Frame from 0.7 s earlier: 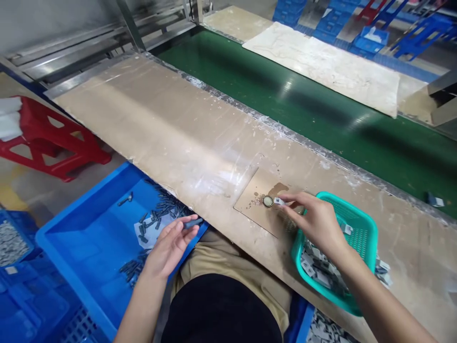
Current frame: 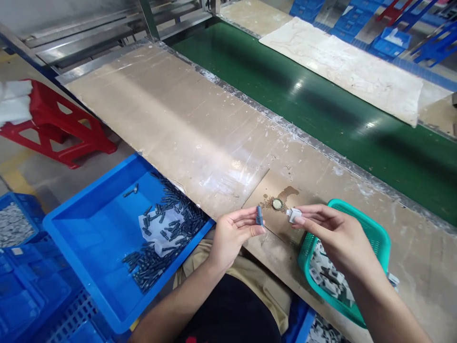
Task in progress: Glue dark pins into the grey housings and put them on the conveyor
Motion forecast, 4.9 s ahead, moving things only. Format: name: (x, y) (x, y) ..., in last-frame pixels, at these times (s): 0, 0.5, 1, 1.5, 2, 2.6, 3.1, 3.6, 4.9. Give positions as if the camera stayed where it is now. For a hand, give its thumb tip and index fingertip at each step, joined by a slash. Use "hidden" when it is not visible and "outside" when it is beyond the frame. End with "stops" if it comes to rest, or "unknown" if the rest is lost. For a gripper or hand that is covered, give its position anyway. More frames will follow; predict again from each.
grey plastic housing: (293, 215) (294, 234) (312, 240) (315, 244) (318, 232) (305, 231) (309, 238) (327, 237) outside
dark pin: (259, 215) (279, 226) (278, 226) (279, 228) (289, 231) (291, 232) (289, 236) hidden hidden
left hand: (269, 232)/(259, 210) (295, 243)/(284, 220) (289, 239)/(288, 220) (284, 239)/(290, 222) (292, 239)/(284, 229) (293, 236)/(280, 230) (277, 213)/(280, 222) (257, 214)/(262, 209) (270, 252)/(271, 244)
right hand: (294, 219)/(293, 210) (294, 241)/(295, 233) (312, 246)/(318, 238) (314, 251)/(319, 242) (318, 234)/(311, 226) (308, 235)/(306, 225) (310, 243)/(307, 232) (327, 242)/(331, 234) outside

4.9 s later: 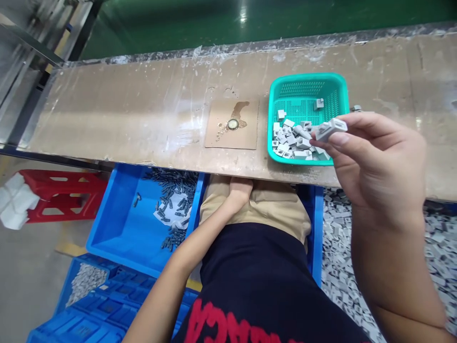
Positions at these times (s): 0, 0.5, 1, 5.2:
grey plastic housing: (331, 129) (340, 130) (363, 127) hidden
left hand: (260, 175)/(259, 169) (256, 187)/(255, 186) (243, 204)/(241, 203) (179, 208)/(179, 211)
right hand: (324, 139)/(337, 123) (333, 140)/(346, 125) (352, 137)/(368, 117) (331, 120)/(337, 117)

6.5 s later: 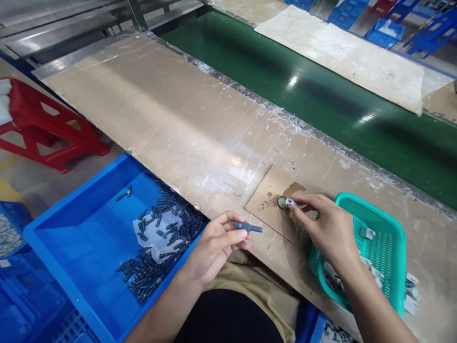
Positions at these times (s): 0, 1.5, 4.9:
grey plastic housing: (289, 202) (293, 202) outside
dark pin: (248, 227) (265, 217) outside
left hand: (249, 233)/(242, 223) (269, 221)/(265, 216) unknown
right hand: (293, 205)/(289, 200) (293, 204)/(291, 197) outside

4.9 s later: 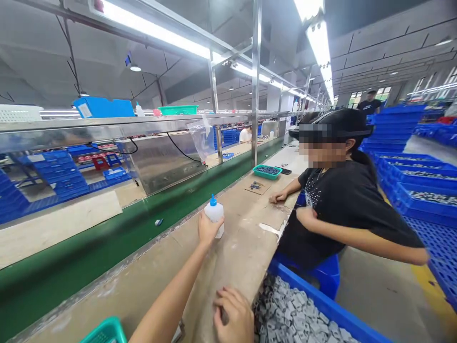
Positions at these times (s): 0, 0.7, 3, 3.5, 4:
right hand: (224, 310)/(214, 306) (222, 320)/(218, 316) unknown

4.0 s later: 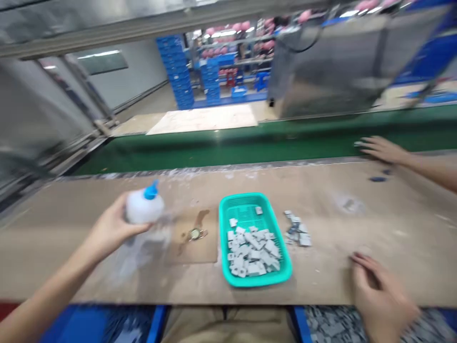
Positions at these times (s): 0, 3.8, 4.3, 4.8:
white glue bottle with blue nozzle: (144, 206) hidden (277, 226) (277, 226)
left hand: (158, 217)/(150, 192) (149, 278)/(149, 270) (161, 273)/(157, 265) (120, 325)/(108, 323)

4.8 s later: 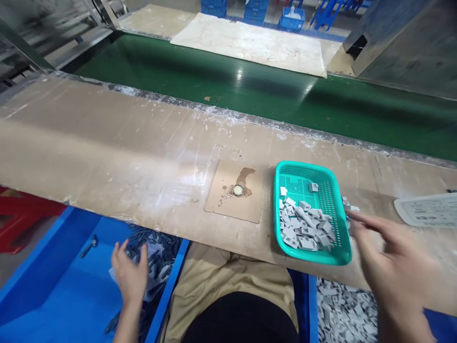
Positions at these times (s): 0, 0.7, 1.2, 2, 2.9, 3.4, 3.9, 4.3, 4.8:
grey plastic housing: hidden (285, 191) (240, 186) (239, 190) (239, 185) (238, 211) (238, 210) (309, 126) (331, 118)
dark pin: hidden hidden (145, 282) (197, 238) (219, 213) (228, 213) (230, 210) (302, 126) (327, 118)
left hand: (147, 245)/(133, 240) (149, 274)/(147, 269) (145, 279)/(145, 268) (202, 241)/(199, 222) (226, 215)/(223, 206) (241, 216)/(237, 206) (250, 214)/(244, 211) (160, 219)/(156, 210) (169, 257)/(168, 250)

